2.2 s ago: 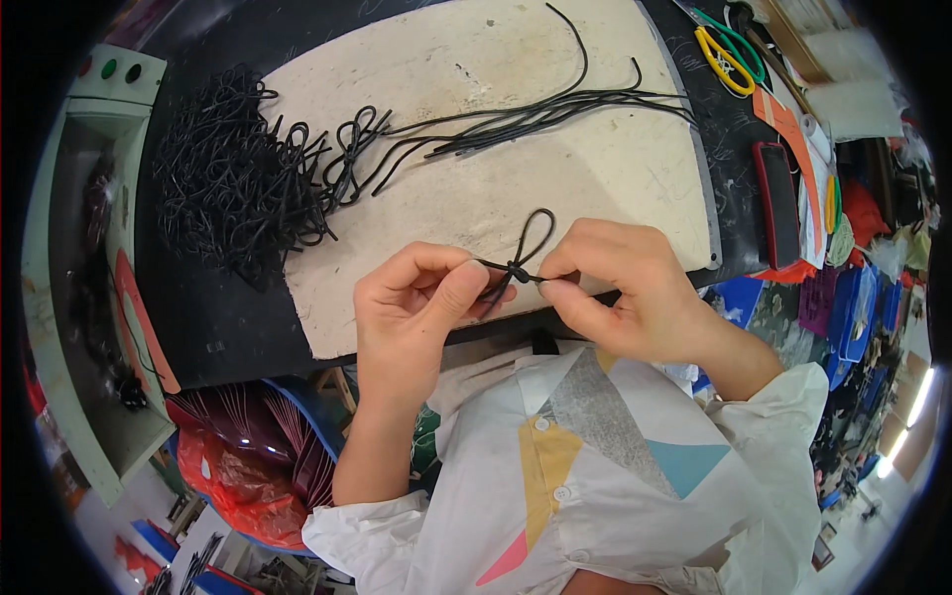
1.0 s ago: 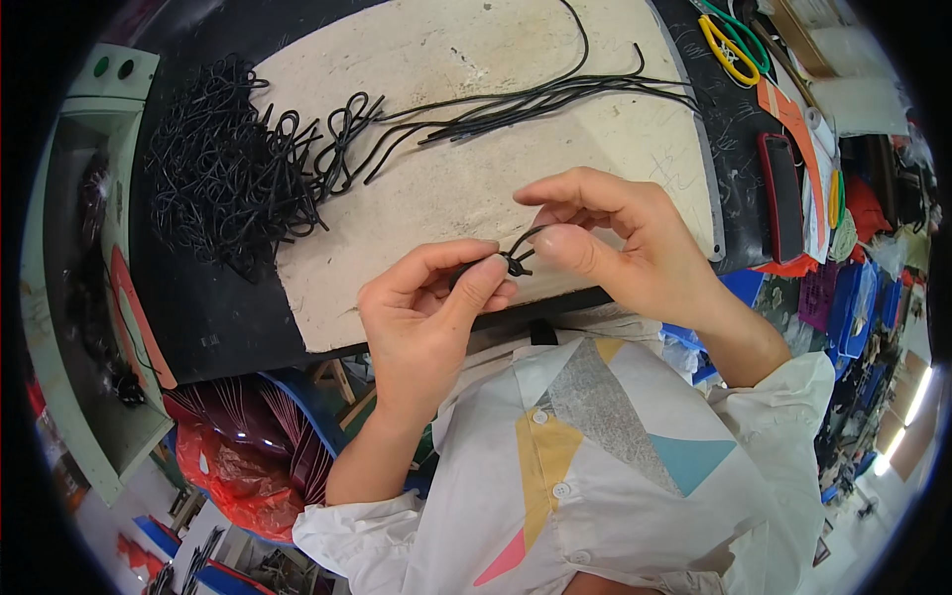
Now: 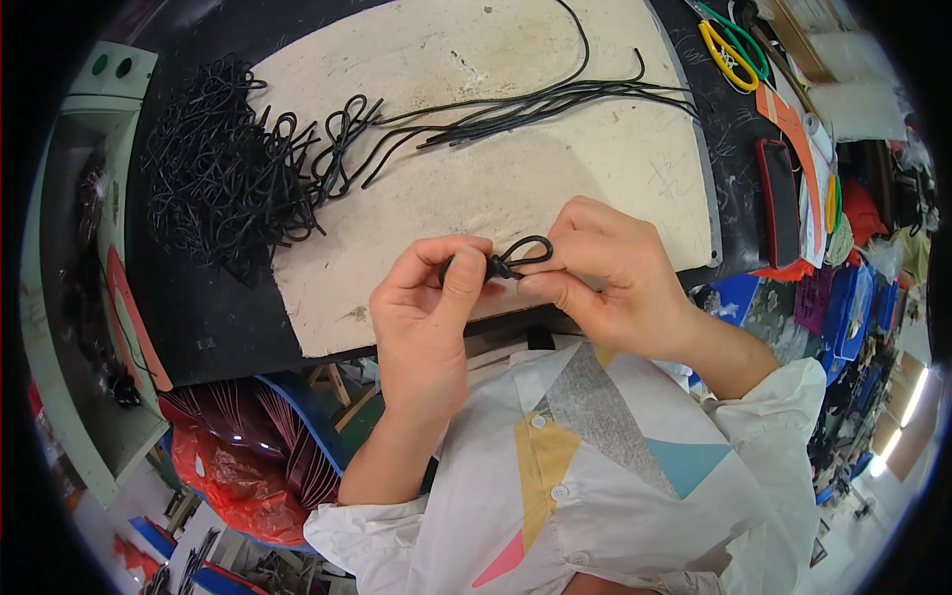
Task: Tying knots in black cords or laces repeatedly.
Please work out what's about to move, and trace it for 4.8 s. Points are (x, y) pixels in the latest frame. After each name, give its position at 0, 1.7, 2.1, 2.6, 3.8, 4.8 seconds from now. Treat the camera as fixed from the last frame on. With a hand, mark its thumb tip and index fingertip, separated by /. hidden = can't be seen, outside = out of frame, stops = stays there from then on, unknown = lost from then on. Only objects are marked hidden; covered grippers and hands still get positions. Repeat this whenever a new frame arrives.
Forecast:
black cord: (498, 266) (509, 267) (523, 287) (479, 281) hidden hidden
black cord: hidden hidden hidden hidden (460, 192) (491, 241)
left hand: (470, 247)/(480, 240) (472, 283)/(467, 241) (491, 279)/(508, 282) (458, 301)/(468, 301) (434, 186)/(434, 144) (482, 259)/(474, 237)
right hand: (539, 286)/(543, 272) (550, 241)/(534, 253) (545, 265)/(542, 278) (502, 273)/(492, 282) (489, 194)/(469, 170) (523, 241)/(530, 218)

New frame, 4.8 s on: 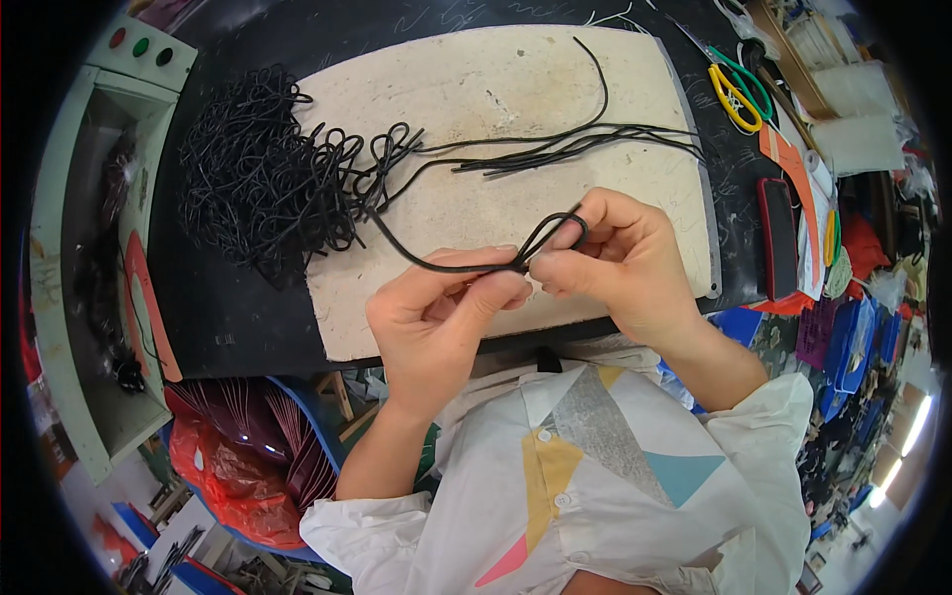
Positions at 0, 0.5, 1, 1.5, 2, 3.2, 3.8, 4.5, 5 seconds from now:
black cord: (519, 263) (517, 309) (533, 298) (539, 327) (529, 283) (534, 304) (533, 307) (533, 294) (526, 280)
left hand: (511, 278)/(504, 259) (499, 306)/(504, 297) (531, 303)/(535, 285) (524, 334)/(519, 318) (489, 281)/(493, 262) (516, 305)/(519, 286) (517, 308)/(518, 294) (514, 299)/(527, 276) (507, 285)/(514, 269)
right hand: (547, 265)/(553, 245) (533, 198)/(526, 190) (543, 277)/(533, 269) (557, 311)/(541, 307) (562, 285)/(552, 282) (561, 295)/(550, 278) (562, 296)/(557, 285) (556, 294)/(547, 273) (559, 291)/(551, 270)

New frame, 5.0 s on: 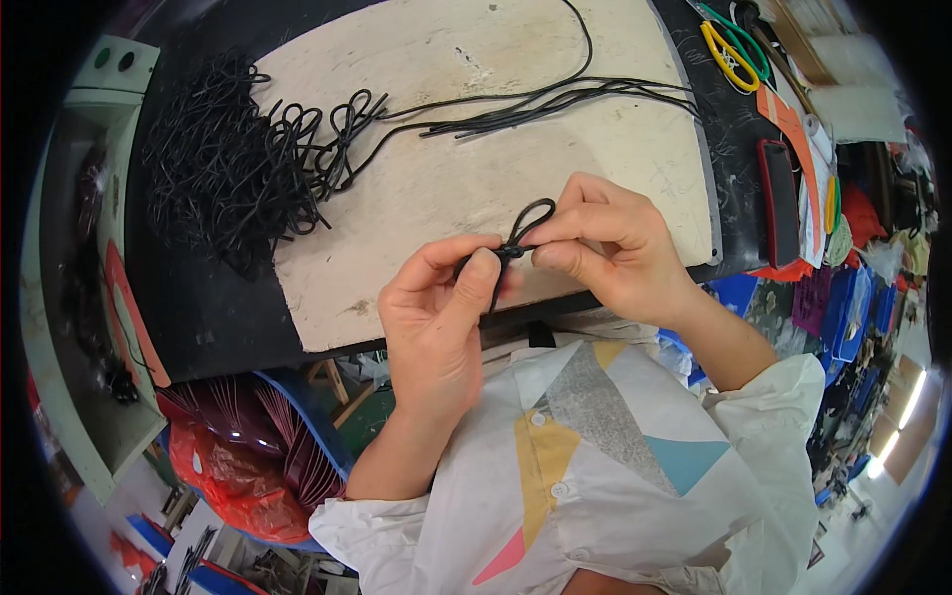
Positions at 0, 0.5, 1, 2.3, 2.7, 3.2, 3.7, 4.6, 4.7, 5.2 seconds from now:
black cord: (507, 251) (511, 262) (525, 296) (518, 295) (501, 285) (545, 109) (545, 129) hidden hidden hidden
black cord: hidden hidden hidden hidden hidden (545, 109) (534, 129) (488, 178) (478, 157) (492, 189)
left hand: (485, 259)/(493, 240) (467, 240)/(485, 234) (512, 314)/(511, 252) (503, 291)/(510, 291) (494, 301)/(489, 260) (362, 188)/(350, 164) (462, 171)/(452, 147) (448, 202)/(447, 172) (419, 190)/(417, 160) (483, 211)/(474, 176)
right hand: (546, 263)/(535, 239) (573, 266)/(571, 257) (564, 281)/(554, 281) (553, 242)/(531, 264) (540, 255)/(527, 254) (556, 108)/(554, 101) (575, 145)/(570, 119) (534, 178)/(534, 155) (558, 148)/(555, 123) (527, 183)/(540, 155)

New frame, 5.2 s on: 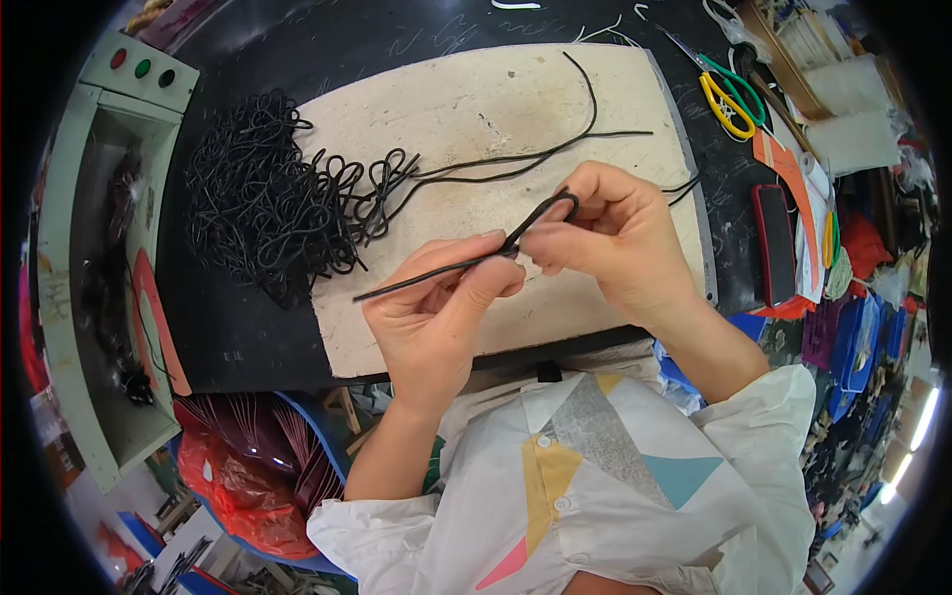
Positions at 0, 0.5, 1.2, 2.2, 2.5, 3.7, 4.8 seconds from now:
black cord: (507, 248) (523, 313) (518, 298) (523, 301) (530, 301) (518, 295) (503, 302)
left hand: (500, 266)/(493, 236) (531, 324)/(531, 317) (513, 308)/(518, 295) (492, 307)/(494, 290) (501, 315)/(505, 299) (497, 300)/(497, 281) (461, 286)/(469, 292)
right hand: (535, 244)/(546, 220) (521, 225)/(496, 201) (540, 292)/(532, 283) (561, 310)/(561, 299) (561, 279)/(555, 264) (542, 292)/(537, 273) (542, 316)/(542, 306)

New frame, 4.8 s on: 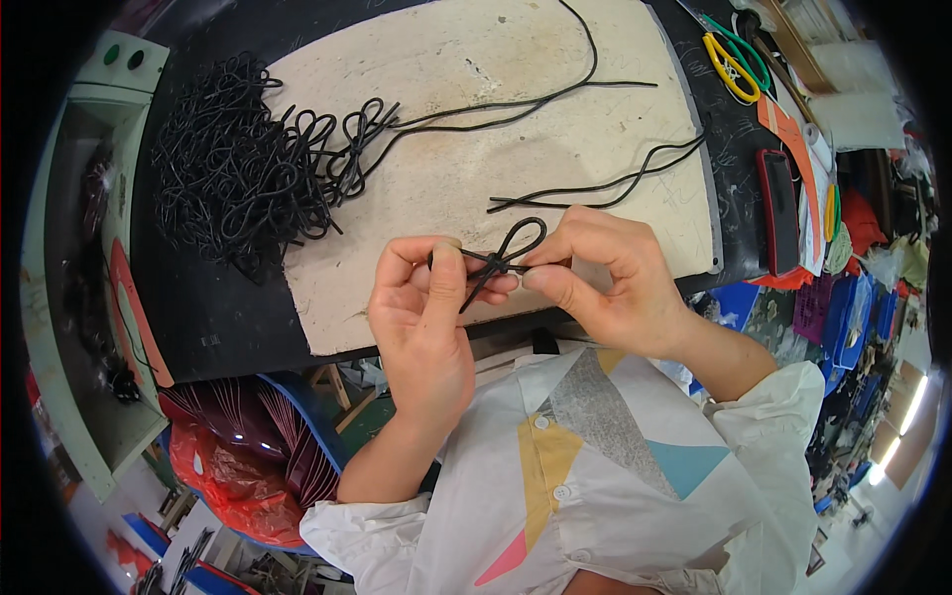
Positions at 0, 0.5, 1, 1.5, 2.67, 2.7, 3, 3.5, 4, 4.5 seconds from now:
black cord: (497, 263) (495, 254) (543, 324) (527, 281) (511, 262) (511, 264) (446, 218) hidden hidden hidden
black cord: (504, 120) (504, 120) (504, 120) (504, 120) (504, 120) (504, 120) (504, 120) (485, 147) (469, 165) (503, 212)
left hand: (448, 246)/(457, 253) (439, 247)/(443, 252) (534, 331)/(531, 327) (516, 307)/(516, 266) (478, 266)/(493, 247) (478, 266)/(496, 247) (412, 247)/(402, 232) (416, 167)/(409, 137) (420, 161)/(416, 148) (497, 240)/(492, 192)
right hand: (541, 279)/(541, 268) (563, 240)/(548, 219) (537, 302)/(549, 315) (556, 254)/(540, 258) (563, 231)/(543, 232) (558, 237)/(543, 234) (535, 205)/(530, 188) (527, 145)/(537, 135) (521, 186)/(503, 156) (530, 219)/(532, 217)

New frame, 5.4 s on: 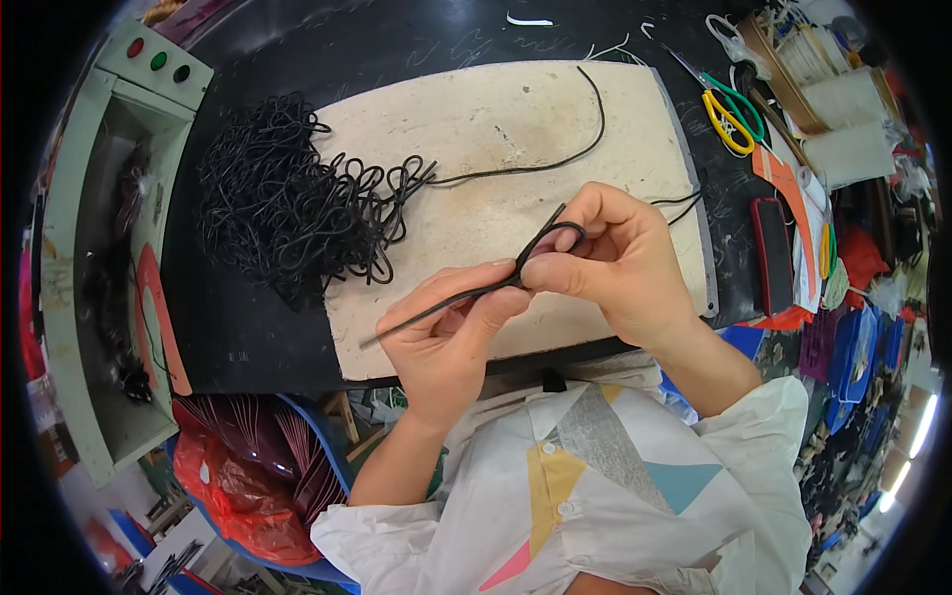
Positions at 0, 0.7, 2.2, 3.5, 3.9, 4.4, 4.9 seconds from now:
black cord: (518, 274) (496, 294) (540, 317) (541, 322) (529, 311) (523, 308) (520, 312)
left hand: (511, 294)/(504, 271) (491, 311)/(491, 288) (523, 334)/(516, 324) (522, 321)/(524, 302) (513, 311)/(516, 295) (503, 299)/(507, 296) (486, 298)/(489, 299)
right hand: (543, 272)/(558, 241) (559, 249)/(549, 224) (579, 321)/(561, 304) (560, 308)/(553, 289) (550, 317)/(543, 303) (551, 321)/(551, 313) (565, 321)/(561, 302)

